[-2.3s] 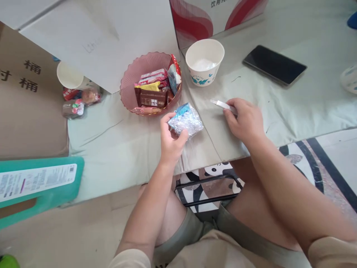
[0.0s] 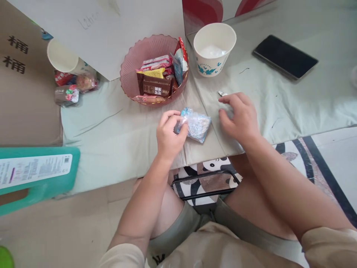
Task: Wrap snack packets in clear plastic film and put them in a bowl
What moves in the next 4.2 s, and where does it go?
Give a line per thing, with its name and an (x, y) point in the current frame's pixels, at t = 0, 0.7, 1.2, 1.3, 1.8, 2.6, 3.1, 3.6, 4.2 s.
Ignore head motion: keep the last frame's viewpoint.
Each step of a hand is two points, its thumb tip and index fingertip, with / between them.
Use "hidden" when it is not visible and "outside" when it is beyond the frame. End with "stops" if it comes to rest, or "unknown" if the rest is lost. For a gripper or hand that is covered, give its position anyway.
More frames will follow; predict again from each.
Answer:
blue snack packet: (195, 124) (190, 127) (190, 129) (190, 130) (186, 127) (187, 133) (187, 139) (201, 133) (139, 57)
clear plastic film: (194, 125) (186, 127) (185, 129) (185, 131) (180, 130) (181, 140) (181, 140) (180, 137) (183, 135)
white utility knife: (224, 96) (238, 108) stops
left hand: (186, 124)/(184, 124) (157, 129)/(150, 119) (163, 136)/(163, 131) (161, 134)/(163, 132) (156, 152)/(159, 157) (160, 135)/(159, 131) (157, 132)/(160, 129) (176, 137)/(175, 123) (179, 141)/(180, 127)
right hand: (222, 111)/(216, 102) (227, 114)/(220, 119) (208, 129)/(203, 118) (210, 126)/(205, 124) (216, 135)/(214, 140) (210, 132)/(200, 117) (188, 144)/(179, 124) (204, 140)/(193, 121) (141, 73)/(134, 42)

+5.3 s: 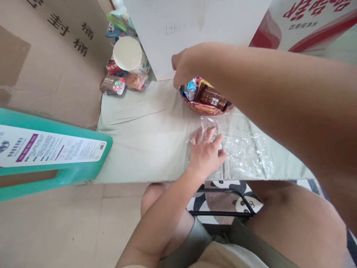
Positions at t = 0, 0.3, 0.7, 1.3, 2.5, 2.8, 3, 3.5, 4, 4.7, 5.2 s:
clear plastic film: (234, 149) (236, 151) (231, 145) (239, 143) (240, 145) (236, 143) (234, 141) (236, 140) (232, 148) (235, 159) (241, 164)
left hand: (220, 149)/(222, 137) (222, 153)/(223, 138) (212, 140)/(213, 124) (199, 156)/(202, 161) (202, 146)/(192, 147) (201, 146)/(193, 138) (198, 134)/(190, 135) (197, 133)/(187, 122) (190, 138)/(186, 124) (196, 142)/(197, 126) (193, 123)/(194, 115)
right hand: (168, 72)/(174, 64) (224, 98)/(220, 98) (236, 181)/(225, 164) (264, 158)/(256, 155) (263, 136)/(254, 144) (261, 138)/(253, 144) (258, 141)/(255, 137) (264, 143)/(266, 124) (264, 146)/(262, 129) (265, 152)/(263, 131) (235, 151)/(237, 151)

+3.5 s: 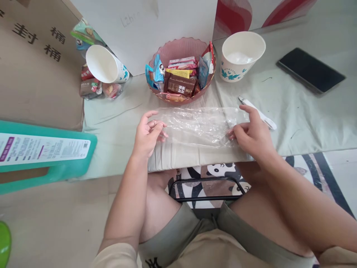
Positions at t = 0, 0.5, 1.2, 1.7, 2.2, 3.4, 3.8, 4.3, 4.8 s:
clear plastic film: (198, 127) (199, 136) (201, 146) (190, 147) (195, 132) (204, 148) (201, 139) (197, 131) (200, 127)
left hand: (164, 124)/(157, 115) (164, 130)/(160, 117) (170, 133)/(168, 118) (141, 114)/(155, 107) (187, 130)/(189, 131) (192, 132)/(190, 128) (182, 123)/(177, 112) (187, 129)/(183, 130) (189, 132)/(187, 131)
right hand: (233, 127)/(236, 108) (235, 130)/(234, 114) (231, 136)/(231, 115) (201, 138)/(204, 138) (206, 136)/(205, 131) (211, 124)/(214, 125) (222, 112)/(215, 105) (209, 127)/(208, 124) (210, 128)/(213, 129)

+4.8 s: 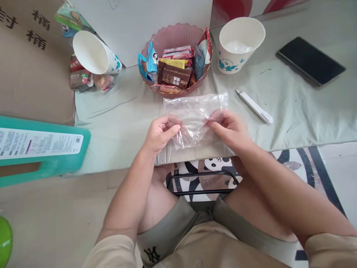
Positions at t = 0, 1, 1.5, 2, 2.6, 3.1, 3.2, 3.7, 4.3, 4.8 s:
clear plastic film: (195, 121) (192, 127) (191, 124) (189, 122) (194, 125) (194, 116) (200, 123) (200, 134) (201, 113) (259, 35)
left hand: (183, 125)/(182, 125) (186, 142)/(189, 130) (176, 127)/(174, 120) (174, 119)/(175, 113) (191, 137)/(195, 127) (187, 123)/(190, 126) (191, 126)/(193, 128) (195, 129)/(196, 129) (198, 114)/(188, 115) (228, 38)/(247, 27)
right hand: (206, 122)/(208, 123) (205, 128)/(203, 124) (207, 122)/(205, 107) (210, 121)/(200, 121) (200, 129)/(198, 122) (215, 121)/(206, 116) (204, 128)/(201, 126) (205, 130)/(205, 129) (227, 105)/(231, 88) (272, 78)/(277, 68)

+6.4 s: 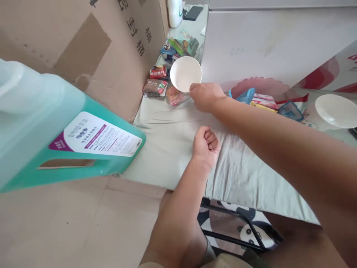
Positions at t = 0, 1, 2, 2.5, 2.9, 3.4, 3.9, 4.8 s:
white utility knife: (335, 170) (335, 170) (335, 170) (335, 170) (323, 161) (297, 169) (296, 169) (329, 168)
red snack packet: (176, 97) (176, 97) (174, 103) (281, 168) (269, 155) (271, 158) (269, 159) (268, 165)
clear plastic film: (176, 97) (176, 97) (174, 103) (286, 171) (277, 158) (277, 162) (278, 163) (277, 167)
left hand: (211, 128)/(202, 140) (240, 129)/(244, 150) (178, 122)/(182, 135) (302, 188)/(290, 162) (277, 163)/(273, 144) (279, 171)/(277, 146) (274, 171)/(276, 152) (266, 155)/(256, 146)

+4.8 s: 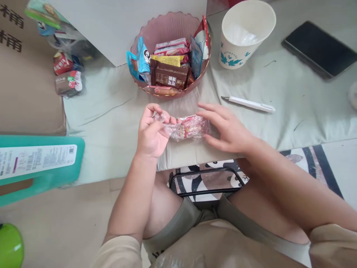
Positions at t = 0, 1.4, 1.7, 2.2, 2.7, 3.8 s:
red snack packet: (191, 127) (193, 124) (193, 124) (189, 126) (204, 125) (157, 28)
clear plastic film: (185, 127) (192, 140) (192, 143) (189, 143) (187, 139) (196, 137)
left hand: (170, 120)/(159, 114) (169, 168)/(182, 163) (168, 139)/(164, 115) (173, 131)/(178, 126) (170, 132)/(178, 118) (166, 130)/(178, 119)
right hand: (206, 133)/(195, 116) (224, 143)/(221, 146) (226, 131)/(215, 112) (195, 133)/(184, 115) (202, 136)/(194, 114) (229, 150)/(220, 147)

